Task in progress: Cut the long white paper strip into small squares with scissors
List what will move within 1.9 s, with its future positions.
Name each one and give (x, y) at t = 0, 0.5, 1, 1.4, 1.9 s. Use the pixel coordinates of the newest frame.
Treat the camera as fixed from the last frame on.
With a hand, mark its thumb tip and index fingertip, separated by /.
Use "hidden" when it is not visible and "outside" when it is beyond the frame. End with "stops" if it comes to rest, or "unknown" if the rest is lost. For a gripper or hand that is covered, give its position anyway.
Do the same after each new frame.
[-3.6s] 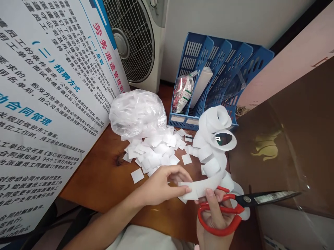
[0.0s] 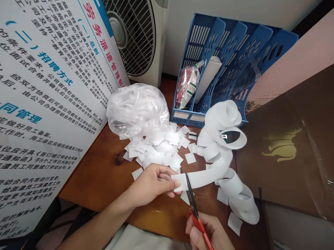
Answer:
red-handled scissors: hidden hidden hidden (231, 216) (243, 212)
small white paper square: (179, 183) (179, 182) (174, 167) (202, 169) (207, 178)
left hand: (185, 187)/(185, 182) (185, 183)/(183, 182) (180, 170)/(180, 169) (205, 170)/(204, 172) (213, 184)/(213, 183)

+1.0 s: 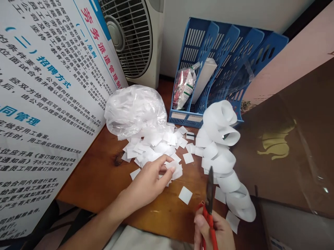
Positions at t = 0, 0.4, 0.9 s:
red-handled scissors: hidden (227, 214) (239, 210)
small white paper square: (171, 167) (199, 168) (203, 177)
left hand: (177, 169)/(177, 168) (201, 169)/(201, 171) (209, 183)/(209, 182)

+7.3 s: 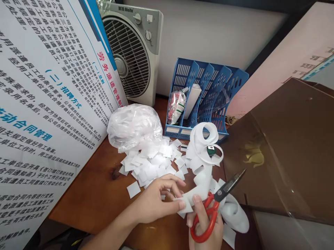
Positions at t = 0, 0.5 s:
small white paper square: (184, 206) (186, 196)
left hand: (185, 207)/(179, 205) (191, 197)/(189, 191)

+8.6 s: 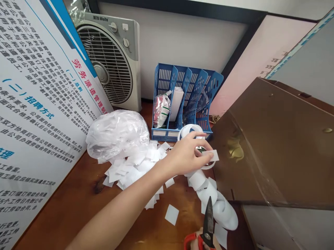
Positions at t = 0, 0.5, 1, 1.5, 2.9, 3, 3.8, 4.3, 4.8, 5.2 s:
red-handled scissors: hidden hidden (211, 228) (191, 190) (198, 198) (198, 197) (200, 205) (205, 233) (169, 236) (165, 232)
long curled white paper strip: (196, 144) (195, 147) (175, 156) (162, 164) (162, 171) (162, 170) (165, 168) (163, 165) (160, 168) (160, 168)
small white paper square: (211, 156) (188, 175) (159, 198) (147, 214) (156, 215) (156, 214) (161, 206) (146, 196) (143, 203) (143, 204)
left hand: (213, 155)/(212, 155) (212, 159)/(207, 159) (158, 195)/(156, 202) (147, 208)/(148, 217) (162, 219)/(159, 209) (161, 217)/(159, 207) (163, 207)/(169, 203) (146, 194)/(151, 191) (142, 201)/(147, 201) (143, 202)/(148, 203)

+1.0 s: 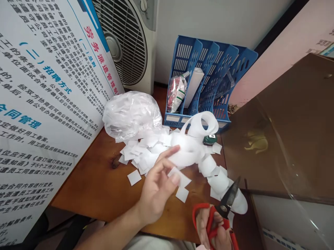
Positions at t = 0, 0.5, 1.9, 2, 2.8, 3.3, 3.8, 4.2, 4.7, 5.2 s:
red-handled scissors: (223, 209) (207, 174) (214, 182) (213, 182) (217, 188) (215, 212) (181, 210) (178, 207) stops
long curled white paper strip: (192, 141) (176, 148) (175, 154) (175, 154) (179, 152) (176, 149) (173, 151) stops
small white paper square: (179, 178) (165, 190) (173, 192) (173, 191) (177, 185) (162, 175) (159, 181) stops
left hand: (178, 175)/(177, 181) (166, 185)/(166, 192) (179, 196)/(175, 187) (179, 194)/(175, 186) (181, 186)/(184, 183) (162, 173)/(166, 171) (159, 179)/(162, 179) stops
right hand: (219, 223)/(200, 224) (187, 174)/(190, 170) (186, 186)/(194, 183) (187, 187)/(194, 185) (185, 184)/(191, 189) (193, 236)/(199, 217) (172, 229)/(174, 235) (171, 223)/(172, 228) (171, 226)/(172, 231) (170, 223)/(172, 231)

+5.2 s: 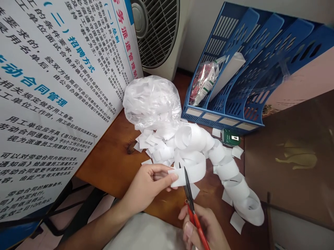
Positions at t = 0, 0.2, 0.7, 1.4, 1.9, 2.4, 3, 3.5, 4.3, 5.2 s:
red-handled scissors: (190, 203) (191, 203) (189, 202) (190, 204) (223, 206) (231, 210) (237, 181) (227, 186) (225, 199) (195, 205)
small white paper square: (177, 178) (177, 177) (177, 178) (178, 180) hidden hidden (198, 190) (194, 183) (185, 174) (181, 182)
left hand: (180, 175)/(181, 175) (179, 176)/(181, 175) (179, 176)/(181, 176) (181, 179)/(182, 179) (171, 155)/(173, 155) (195, 191)/(200, 193) (197, 187)/(194, 189) (198, 181)/(193, 166) (191, 177)/(187, 172) (185, 182)/(182, 180)
right hand: (184, 219)/(181, 222) (183, 219)/(180, 221) (182, 221)/(180, 226) (178, 220)/(184, 231) (209, 213)/(204, 214) (218, 213)/(208, 213) (213, 179)/(211, 180) (202, 181)/(206, 183) (204, 198)/(207, 196) (189, 226)/(189, 234)

